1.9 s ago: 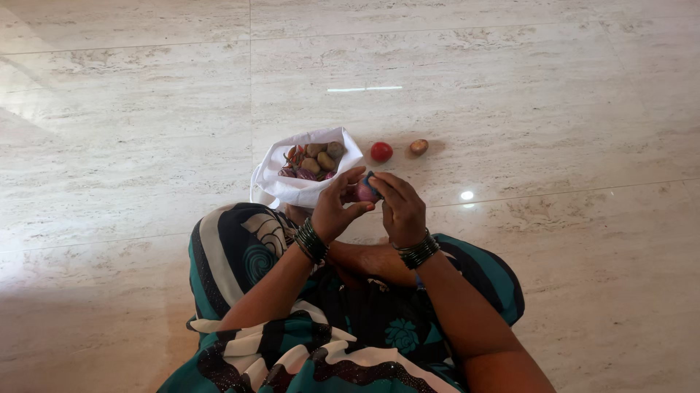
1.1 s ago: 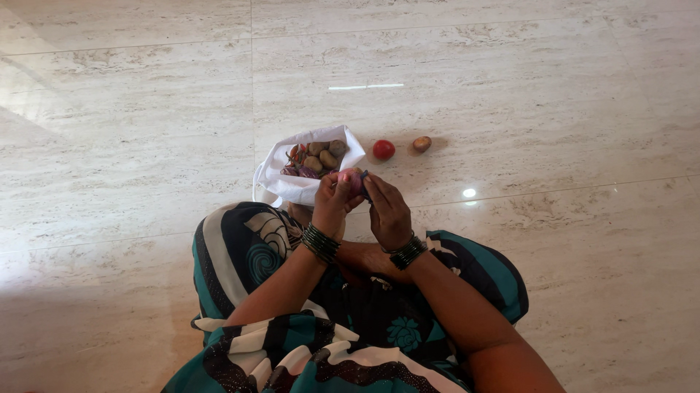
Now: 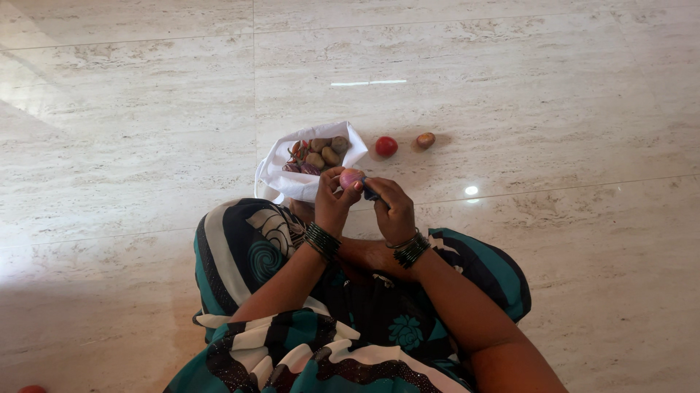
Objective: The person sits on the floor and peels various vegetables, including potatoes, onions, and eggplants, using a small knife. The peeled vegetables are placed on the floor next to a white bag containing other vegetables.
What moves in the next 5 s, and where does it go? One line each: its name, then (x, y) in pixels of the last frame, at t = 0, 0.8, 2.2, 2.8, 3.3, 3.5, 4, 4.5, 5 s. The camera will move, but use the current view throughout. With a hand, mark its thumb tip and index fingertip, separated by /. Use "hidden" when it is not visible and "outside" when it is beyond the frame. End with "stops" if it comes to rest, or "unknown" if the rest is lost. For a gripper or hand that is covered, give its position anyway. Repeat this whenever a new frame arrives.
pink-purple onion: (351, 180) (356, 184) (354, 184) (352, 179) (365, 185) (366, 186) (357, 188) (403, 163) (433, 158)
small blue cloth: (370, 191) (366, 184) (380, 186) (361, 182) (374, 178) (381, 190) (373, 189) (420, 168) (474, 160)
left hand: (358, 184)/(343, 171) (350, 183)/(353, 170) (365, 198)/(351, 168) (342, 178)/(354, 175) (364, 196)/(357, 172) (366, 204)/(356, 167) (353, 189)/(354, 186) (362, 187)/(357, 169) (310, 165)/(308, 162)
right hand: (381, 198)/(369, 178) (379, 196)/(366, 182) (381, 187)/(381, 166) (367, 198)/(359, 175) (378, 183)/(371, 169) (383, 182)/(372, 171) (365, 192)/(367, 176) (409, 160)/(412, 155) (464, 159)/(477, 152)

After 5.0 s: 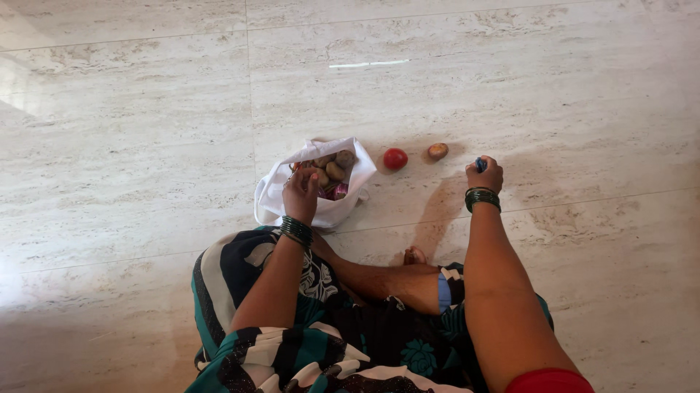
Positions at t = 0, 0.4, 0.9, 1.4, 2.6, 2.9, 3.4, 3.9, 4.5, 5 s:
pink-purple onion: (441, 172) (459, 167) (450, 168) stops
small blue cloth: (480, 165) (468, 161) (531, 151) (471, 189) (374, 196) (379, 194) (403, 190) (391, 194) (391, 200) (396, 196)
plump brown potato: hidden hidden hidden hidden (364, 198) (366, 196) (380, 193) (375, 201) (372, 200) (378, 198)
left hand: (315, 176)/(313, 173) (315, 173)/(313, 167) (318, 177)/(317, 162) (339, 176)/(327, 162) (360, 189)/(365, 186) (377, 205)/(363, 185) (366, 193)/(360, 168) (379, 210)/(369, 188) (364, 196)/(370, 194) (375, 210)/(369, 184)
right hand: (471, 164)/(483, 157) (468, 166)/(480, 148) (523, 158)/(542, 137) (473, 196)/(476, 175) (373, 209)/(372, 187) (382, 201)/(380, 183) (401, 194)/(396, 176) (396, 196)/(385, 183) (391, 203)/(388, 187) (402, 187)/(387, 181)

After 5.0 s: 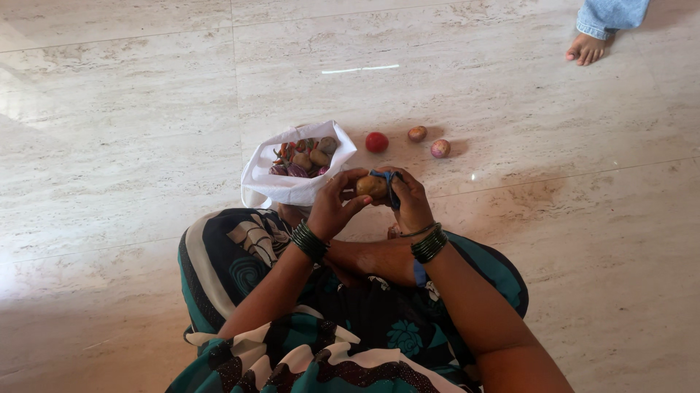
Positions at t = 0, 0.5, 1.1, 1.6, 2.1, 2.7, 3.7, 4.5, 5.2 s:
small blue cloth: (389, 186) (385, 188) (393, 180) (379, 183) (392, 181) (369, 192) (431, 168) (437, 179) (371, 180)
plump brown potato: (372, 188) (368, 192) (373, 182) (358, 178) (352, 181) (357, 197) (424, 176) (434, 180) (431, 176)
left hand: (369, 199)/(362, 174) (357, 185)/(364, 188) (356, 182)/(362, 189) (360, 187)/(358, 181) (333, 173)/(350, 175) (363, 194)/(360, 188) (311, 175)/(306, 168) (327, 160)/(317, 146) (313, 174)/(317, 168)
right hand: (396, 176)/(381, 171) (386, 188)/(380, 176) (391, 177)/(385, 168) (380, 185)/(374, 172) (393, 184)/(390, 169) (374, 192)/(368, 179) (423, 170)/(430, 160) (440, 181)/(435, 173) (376, 185)/(367, 164)

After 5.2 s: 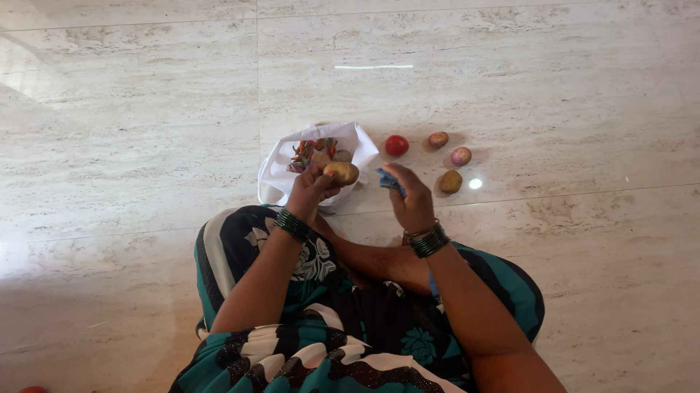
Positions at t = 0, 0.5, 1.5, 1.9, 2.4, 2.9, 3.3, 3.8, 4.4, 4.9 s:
small blue cloth: (389, 181) (364, 184) (367, 193) (376, 187) (365, 191) (375, 189) (365, 193) (373, 190) (375, 189) (359, 194)
oblong brown potato: (341, 174) (353, 184) (352, 191) (357, 189) (348, 186) (356, 186) (347, 189) (354, 191) (351, 181) (346, 196)
left hand: (330, 172)/(334, 166) (355, 190)/(357, 176) (347, 185)/(352, 183) (354, 191)/(354, 175) (345, 182)/(349, 183) (353, 191)/(352, 174) (350, 187)/(350, 181) (357, 199)/(352, 177) (350, 189)/(346, 178) (337, 180)/(349, 199)
right hand: (394, 186)/(386, 165) (369, 193)/(366, 169) (367, 196)/(363, 178) (375, 185)/(368, 175) (365, 194)/(362, 175) (375, 185)/(365, 178) (364, 196)/(361, 177) (373, 186)/(365, 183) (372, 191)/(369, 177) (359, 200)/(356, 179)

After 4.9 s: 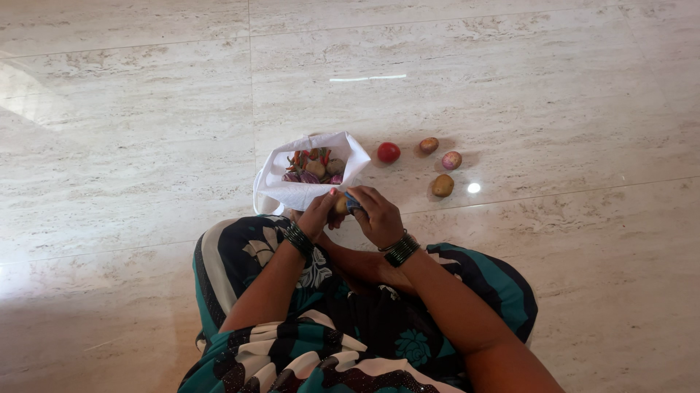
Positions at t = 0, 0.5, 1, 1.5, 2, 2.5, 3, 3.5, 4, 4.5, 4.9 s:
small blue cloth: (353, 202) (364, 198) (356, 205) (366, 201) (363, 202) (394, 190) (487, 179) (474, 192) (485, 192) (496, 162) (377, 209)
oblong brown potato: (341, 204) (347, 203) (344, 203) (351, 203) (349, 200) (380, 190) (477, 181) (464, 191) (456, 197) stops
small tan potato: hidden hidden hidden hidden hidden hidden hidden hidden hidden (330, 164) (351, 197)
left hand: (332, 189)/(345, 207) (351, 206)/(347, 195) (339, 191)/(348, 198) (350, 204)/(352, 191) (344, 195)/(349, 198) (361, 209)/(356, 184) (348, 185)/(346, 181) (324, 170)/(317, 149) (317, 177)/(315, 155) (332, 168)/(321, 154) (338, 187)/(350, 192)
right hand: (354, 208)/(350, 188) (362, 201)/(355, 189) (354, 211)/(351, 191) (365, 198)/(359, 198) (361, 202)/(359, 188) (390, 191)/(386, 180) (487, 180)/(485, 174) (473, 190)/(470, 180) (481, 183)/(484, 182) (494, 159)/(501, 144) (380, 215)/(373, 198)

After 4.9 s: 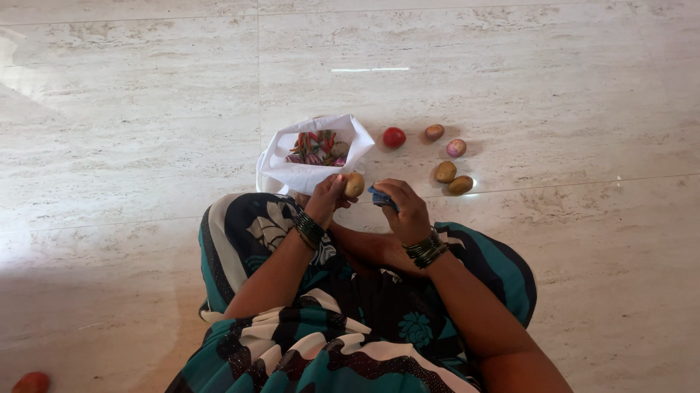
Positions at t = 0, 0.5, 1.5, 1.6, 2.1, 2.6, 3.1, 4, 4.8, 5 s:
small blue cloth: (382, 196) (357, 197) (360, 195) (361, 192) (374, 191) (369, 196) (374, 193) (368, 197) (362, 198) (370, 198)
small tan potato: (353, 184) (352, 185) (353, 184) (354, 184) (358, 187) (357, 190) (360, 186) (352, 184) (353, 203) (360, 202)
left hand: (341, 175)/(352, 180) (350, 183)/(354, 185) (348, 184)/(353, 181) (350, 186)/(353, 182) (357, 192)/(356, 184) (351, 190)/(353, 184) (354, 190)/(359, 185) (344, 181)/(354, 185) (347, 184)/(359, 199) (359, 196)/(361, 199)
right hand: (384, 203)/(378, 185) (363, 207)/(358, 183) (361, 203)/(358, 183) (363, 200)/(361, 181) (372, 195)/(368, 176) (369, 201)/(366, 182) (372, 198)/(370, 177) (367, 205)/(364, 182) (364, 204)/(359, 184) (369, 202)/(363, 188)

